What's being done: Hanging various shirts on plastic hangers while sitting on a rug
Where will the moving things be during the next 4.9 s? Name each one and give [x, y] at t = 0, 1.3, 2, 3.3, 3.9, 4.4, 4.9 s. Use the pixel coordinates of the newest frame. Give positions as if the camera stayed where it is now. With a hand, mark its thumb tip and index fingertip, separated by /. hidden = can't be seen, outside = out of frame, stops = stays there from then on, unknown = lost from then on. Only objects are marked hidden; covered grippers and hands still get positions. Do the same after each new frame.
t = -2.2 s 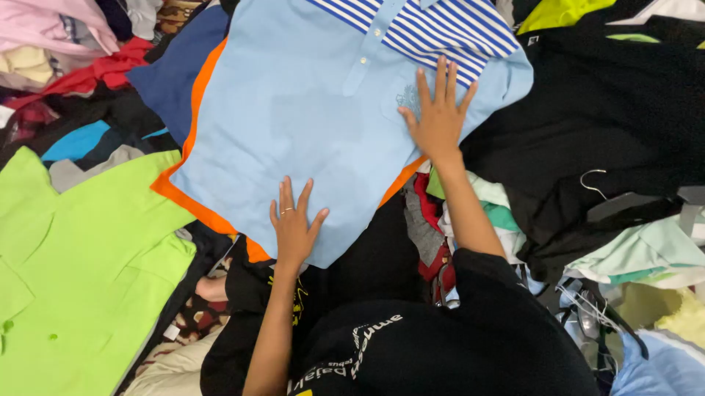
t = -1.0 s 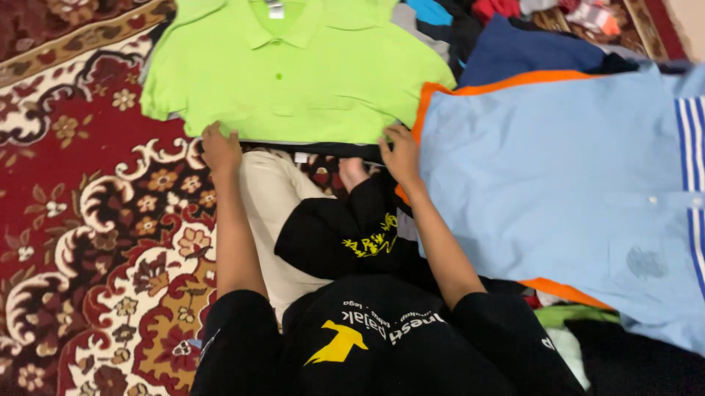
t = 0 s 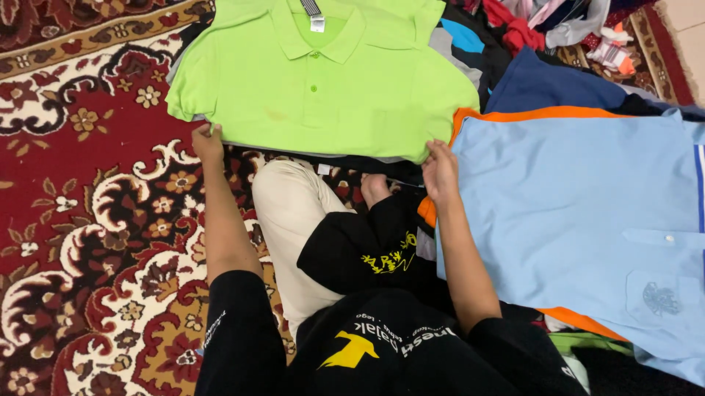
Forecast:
lime green polo shirt: [322, 88] [341, 181] [382, 152] [368, 129] [364, 134] [371, 153] [378, 180]
left hand: [218, 121]/[205, 122] [176, 223]/[182, 221] [240, 127]/[221, 80] [251, 162]/[237, 149] [257, 198]/[256, 187] [266, 203]/[251, 188] [247, 282]/[258, 278]
right hand: [431, 142]/[434, 142] [483, 194]/[484, 200] [574, 137]/[564, 137] [483, 182]/[496, 162] [483, 190]/[484, 186] [503, 189]/[515, 170] [501, 250]/[499, 241]

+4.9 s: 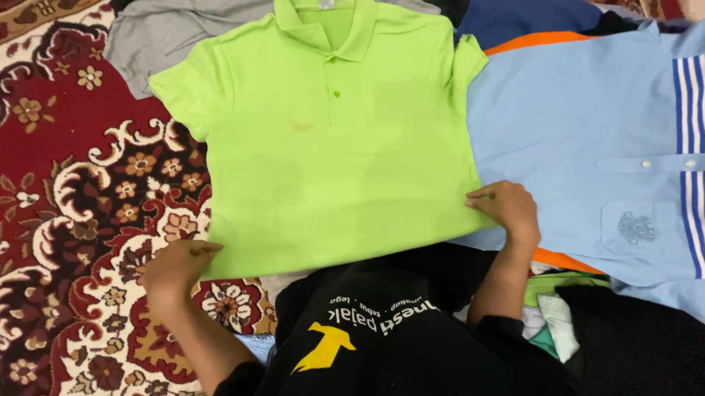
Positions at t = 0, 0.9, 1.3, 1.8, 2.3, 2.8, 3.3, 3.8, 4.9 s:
lime green polo shirt: [339, 143] [329, 148] [329, 146] [327, 146] [324, 147] [325, 142] [326, 134] stops
left hand: [213, 261]/[225, 256] [325, 104]/[309, 87] [324, 99]/[318, 96] [324, 99]/[316, 96] [322, 97]/[316, 96] [323, 98]/[315, 87] [320, 56]/[314, 55] [319, 62]/[318, 57] [322, 63]/[320, 58]
right hand: [471, 202]/[470, 193] [333, 101]/[328, 92] [324, 95]/[327, 94] [329, 94]/[328, 94] [325, 94]/[329, 86] [324, 96]/[321, 85] [327, 83]/[323, 77] [320, 61]/[325, 61] [326, 61]/[328, 62]

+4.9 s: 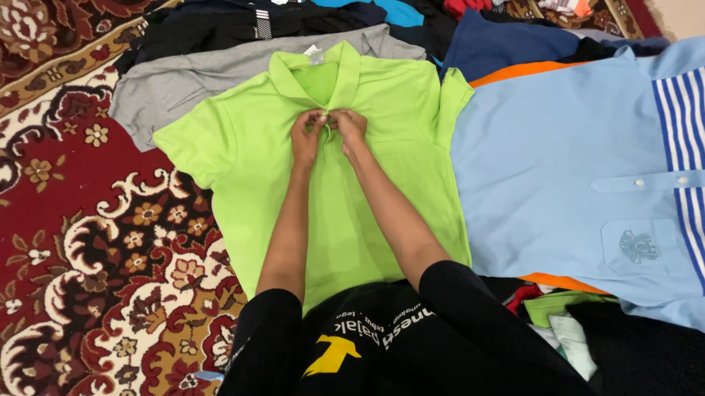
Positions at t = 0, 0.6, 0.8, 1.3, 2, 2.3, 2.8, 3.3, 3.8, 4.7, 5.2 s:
lime green polo shirt: [331, 181] [335, 177] [334, 175] [336, 178] [337, 181] [339, 186] [347, 186] [356, 190] outside stops
left hand: [327, 115]/[324, 110] [329, 113]/[323, 107] [324, 109]/[321, 108] [330, 115]/[324, 111] [302, 102]/[303, 101] [250, 107]/[251, 116] [286, 110]/[274, 97] [267, 86]/[280, 80] [327, 113]/[322, 94] [355, 150]/[348, 128] [264, 171]/[253, 160]
right hand: [329, 111]/[331, 111] [329, 113]/[330, 111] [326, 112]/[328, 112] [329, 112]/[329, 113] [340, 102]/[341, 109] [398, 94]/[397, 109] [372, 106]/[367, 89] [394, 79]/[379, 71] [368, 120]/[365, 94] [434, 203]/[429, 193] [551, 217]/[564, 208]

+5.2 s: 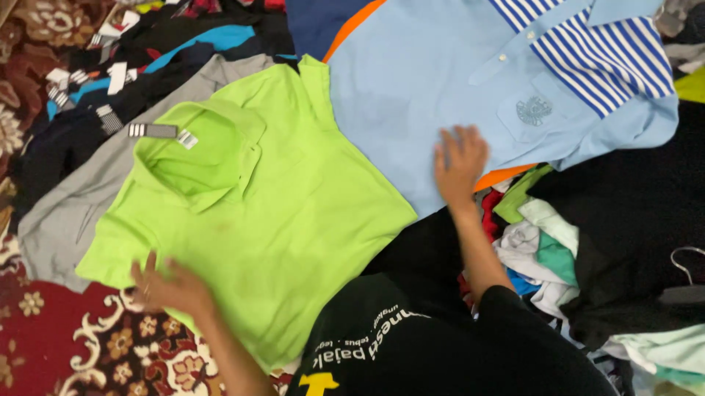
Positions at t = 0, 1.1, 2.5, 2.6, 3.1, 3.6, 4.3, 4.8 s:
bunch of black plastic hangers: hidden hidden [508, 392] [508, 392] [508, 392] [508, 392] [514, 395] [599, 391]
left hand: [166, 258]/[153, 254] [553, 243]/[566, 256] [561, 341]/[562, 346] [556, 335]/[556, 339] [499, 296]/[504, 298] [529, 312]/[540, 305] [543, 312]/[536, 316] [522, 335]/[524, 324]
right hand: [437, 145]/[441, 132] [604, 301]/[606, 292] [548, 353]/[579, 385] [550, 360]/[573, 384] [537, 340]/[527, 337] [487, 379]/[488, 356] [528, 352]/[522, 368] [660, 354]/[649, 368]

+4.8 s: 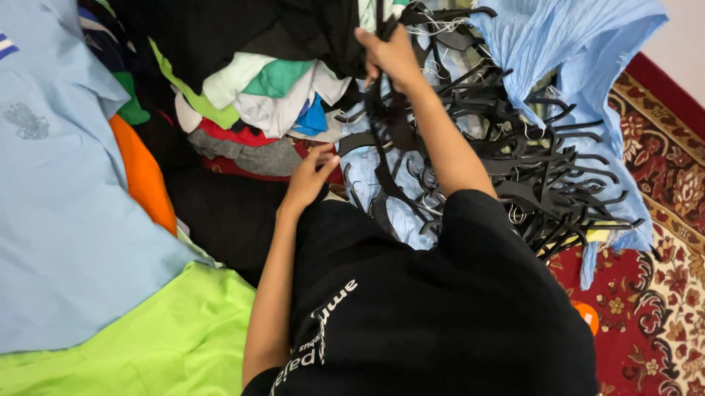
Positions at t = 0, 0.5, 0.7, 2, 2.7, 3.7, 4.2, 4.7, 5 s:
bunch of black plastic hangers: [386, 110] [291, 111] [286, 117] [234, 118] [185, 145] [320, 102] [374, 86] [388, 76] [378, 74]
left hand: [337, 160]/[333, 146] [313, 181]/[311, 177] [266, 179]/[264, 175] [287, 133]/[203, 96] [183, 125]/[176, 126] [337, 88]/[323, 66] [393, 88]/[386, 65] [405, 91]/[402, 70] [396, 93]/[394, 80]
right hand: [354, 31]/[369, 46] [217, 20]/[258, 63] [224, 27]/[262, 70] [199, 90]/[209, 105] [371, 142]/[383, 131] [338, 79]/[346, 79] [501, 119]/[505, 87] [465, 120]/[477, 84] [468, 99]/[473, 82]

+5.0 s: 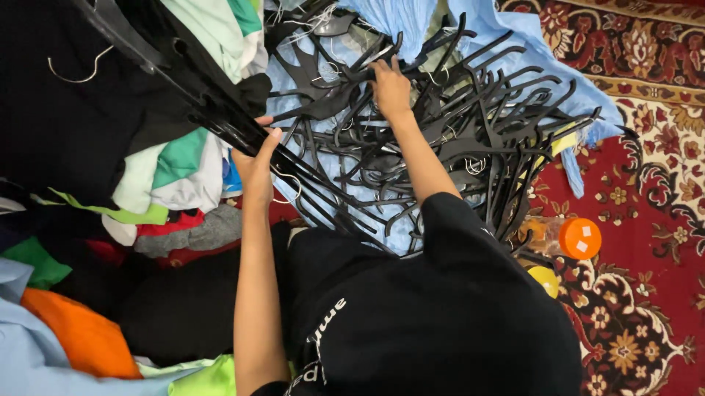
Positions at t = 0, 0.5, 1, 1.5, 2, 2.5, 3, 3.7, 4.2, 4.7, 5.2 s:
bunch of black plastic hangers: [242, 130] [217, 135] [194, 152] [175, 168] [180, 171] [199, 166] [191, 172] [156, 184] [148, 201] [91, 295] [101, 308]
tangled cluster of black plastic hangers: hidden hidden hidden hidden [418, 150] [418, 150] [411, 136] [308, 159] [233, 208] [93, 281] [118, 269]
left hand: [278, 132]/[270, 120] [252, 133]/[245, 122] [221, 139]/[214, 131] [197, 152]/[186, 143] [204, 153]/[193, 144] [222, 150]/[212, 141] [216, 157]/[207, 147] [206, 180]/[189, 154] [216, 196]/[186, 179] [107, 267]/[107, 260] [103, 288]/[106, 279]
right hand: [372, 82]/[368, 65] [361, 86]/[355, 71] [349, 96]/[348, 88] [356, 139]/[359, 131] [352, 128]/[336, 100] [392, 190]/[361, 156] [366, 149]/[360, 124] [207, 137]/[216, 103] [116, 206]/[111, 156] outside [143, 181]/[140, 189]

